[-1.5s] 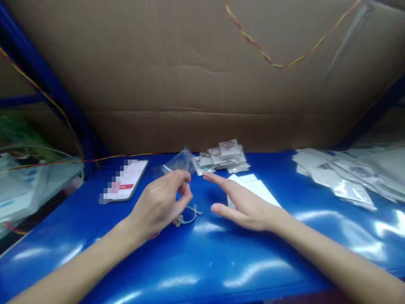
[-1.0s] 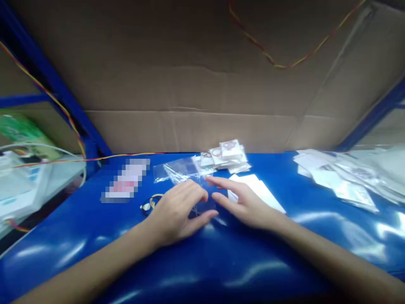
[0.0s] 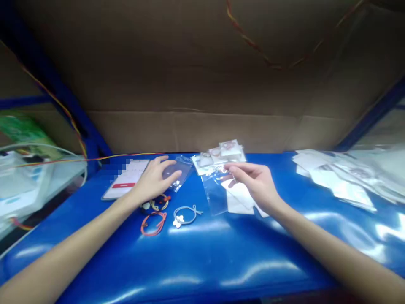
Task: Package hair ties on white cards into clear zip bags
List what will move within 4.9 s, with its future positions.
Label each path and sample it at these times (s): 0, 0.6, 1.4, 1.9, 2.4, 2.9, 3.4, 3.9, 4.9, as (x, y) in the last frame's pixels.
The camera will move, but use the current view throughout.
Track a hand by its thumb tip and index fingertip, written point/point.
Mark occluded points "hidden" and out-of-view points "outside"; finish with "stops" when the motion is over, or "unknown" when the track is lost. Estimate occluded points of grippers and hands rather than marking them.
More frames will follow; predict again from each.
clear zip bag: (218, 192) (209, 190) (204, 196) (201, 210) (208, 220) (208, 227) (206, 225) (200, 219) (204, 213)
white card: hidden hidden (242, 184) (242, 179) (224, 166) (217, 172) (210, 185) (201, 205) (204, 216)
clear zip bags: (178, 169) (169, 170) stops
left hand: (181, 172)/(177, 163) (194, 173)/(195, 174) (200, 183)/(201, 175) (205, 187)/(203, 178) (208, 199)/(207, 187) (211, 201)/(212, 189) (210, 198)/(212, 190) (208, 194)/(208, 183) (207, 196)/(210, 179)
right hand: (229, 167)/(223, 168) (225, 174)/(214, 175) (235, 181)/(234, 178) (243, 173)/(233, 164) (237, 163)/(240, 137) (230, 172)/(230, 153) (223, 182)/(219, 165) (216, 191)/(209, 184) (212, 197)/(208, 194)

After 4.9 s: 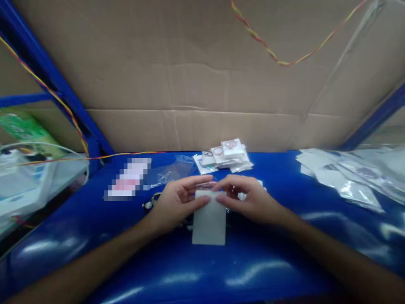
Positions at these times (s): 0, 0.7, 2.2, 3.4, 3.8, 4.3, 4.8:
clear zip bag: (209, 215) (193, 181) (207, 193) (209, 216) (214, 228) (208, 231) (204, 230)
white card: (209, 218) (194, 183) (207, 194) (209, 219) (214, 231) (208, 234) (204, 233)
gray hair tie with flower charm: (187, 217) (187, 217) (230, 173) (237, 172) (234, 177) (225, 187) (220, 195)
left hand: (213, 198)/(215, 179) (183, 167)/(181, 164) (192, 173)/(191, 175) (209, 188)/(205, 186) (216, 200)/(213, 198) (215, 202)/(210, 200) (214, 199)/(207, 199)
right hand: (218, 199)/(214, 195) (222, 183)/(221, 190) (237, 161)/(237, 174) (241, 159)/(236, 173) (223, 179)/(228, 178) (220, 188)/(220, 186) (223, 179)/(216, 195)

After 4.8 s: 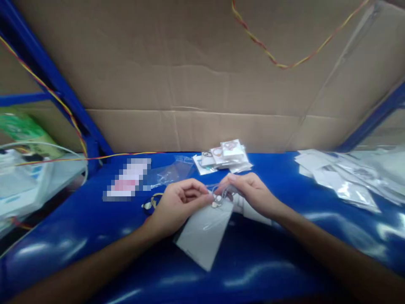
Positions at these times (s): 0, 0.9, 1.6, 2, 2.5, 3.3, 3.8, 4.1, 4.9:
clear zip bag: (205, 230) (208, 223) (202, 219) (203, 216) (209, 210) (212, 207) (212, 202) (209, 198) (211, 201)
white card: (205, 233) (208, 227) (202, 222) (203, 218) (209, 212) (212, 210) (212, 204) (209, 201) (211, 203)
gray hair tie with flower charm: (221, 195) (220, 200) (211, 209) (210, 207) (212, 206) (213, 204) (214, 202) stops
left hand: (215, 199)/(208, 199) (215, 193)/(203, 196) (212, 190)/(201, 193) (211, 188)/(199, 191) (209, 185)/(202, 189) (203, 184)/(188, 182) (206, 188)/(207, 177) (205, 184)/(204, 174) (206, 185)/(204, 191)
right hand: (224, 179)/(217, 195) (224, 185)/(221, 180) (214, 215)/(207, 204) (218, 195)/(219, 191) (220, 187)/(217, 179) (222, 186)/(218, 182) (222, 186)/(217, 177) (220, 188)/(217, 180) (221, 187)/(221, 188)

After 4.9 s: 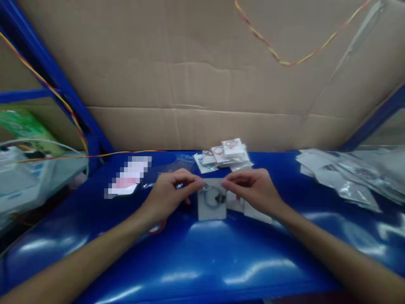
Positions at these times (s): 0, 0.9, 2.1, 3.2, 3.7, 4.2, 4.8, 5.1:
clear zip bag: (212, 198) (211, 206) (236, 142) (231, 146) stops
white card: (212, 201) (211, 207) (236, 144) (231, 147) stops
gray hair tie with flower charm: (214, 197) (211, 201) (236, 138) (232, 143) stops
left hand: (207, 183)/(205, 189) (208, 181)/(200, 185) (204, 185)/(204, 175) (217, 169)/(216, 157) (215, 170)/(216, 160) (213, 169)/(214, 163) (200, 176)/(203, 173) (203, 179)/(206, 177)
right hand: (222, 185)/(222, 186) (216, 186)/(224, 200) (248, 148)/(248, 157) (248, 162)/(246, 156) (247, 157)/(244, 154) (246, 161)/(247, 163) (234, 176)/(235, 175) (237, 210)/(234, 179)

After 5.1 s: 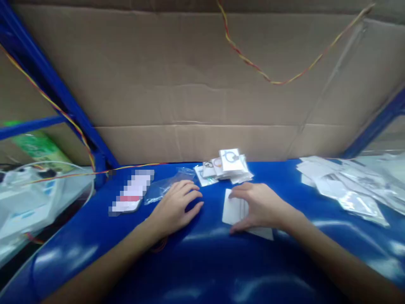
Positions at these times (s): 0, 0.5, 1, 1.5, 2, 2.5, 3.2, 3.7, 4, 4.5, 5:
clear zip bag: hidden hidden (183, 184) (183, 170) (211, 202) (219, 188) (222, 188) (218, 201) (214, 204) (207, 214) (202, 226)
clear zip bags: (166, 186) (166, 186) (181, 189) (180, 185) (198, 212) (189, 204) (186, 185) (179, 186) (172, 187) stops
left hand: (201, 203)/(204, 200) (188, 185)/(185, 177) (181, 188)/(178, 182) (179, 172)/(168, 167) (205, 199)/(195, 185) (202, 200)/(201, 196) (179, 189)/(178, 192) (192, 192)/(196, 192) (204, 197)/(210, 186) (205, 197)/(203, 189) (207, 204)/(205, 193)
right hand: (233, 235)/(230, 201) (232, 232)/(227, 198) (230, 235)/(226, 202) (225, 212)/(220, 188) (219, 213)/(210, 185) (235, 184)/(230, 174) (236, 183)/(229, 176) (225, 195)/(220, 189) (219, 208)/(213, 203) (219, 210)/(217, 213) (240, 215)/(244, 190)

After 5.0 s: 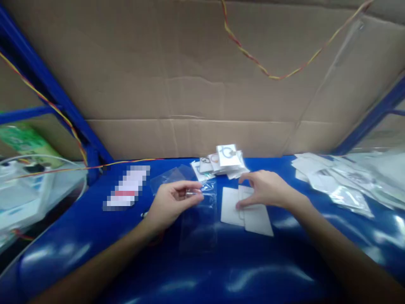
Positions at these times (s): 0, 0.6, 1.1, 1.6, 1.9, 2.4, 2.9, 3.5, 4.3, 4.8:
clear zip bag: (199, 218) (200, 218) (202, 221) (201, 220) (201, 221) (202, 227) (202, 233) (204, 238) (213, 219) (220, 213)
white card: (244, 193) (244, 188) (246, 177) (226, 175) (223, 169) (223, 171) (218, 186) (217, 193) (213, 223) (220, 215)
white card: (257, 218) (255, 210) (253, 232) stops
left hand: (205, 197)/(202, 186) (205, 197)/(203, 192) (206, 199)/(204, 194) (205, 198)/(205, 194) (205, 199)/(203, 193) (207, 203)/(206, 190) (210, 205)/(212, 195) (214, 209)/(217, 200) (212, 201)/(210, 183) (203, 200)/(203, 166)
right hand: (237, 207)/(240, 184) (236, 180)/(240, 182) (251, 156)/(251, 157) (242, 169)/(233, 166) (238, 171)/(237, 177) (238, 172)/(241, 164) (234, 179)/(230, 170) (231, 183)/(222, 174) (218, 203)/(208, 196) (221, 193)/(216, 187)

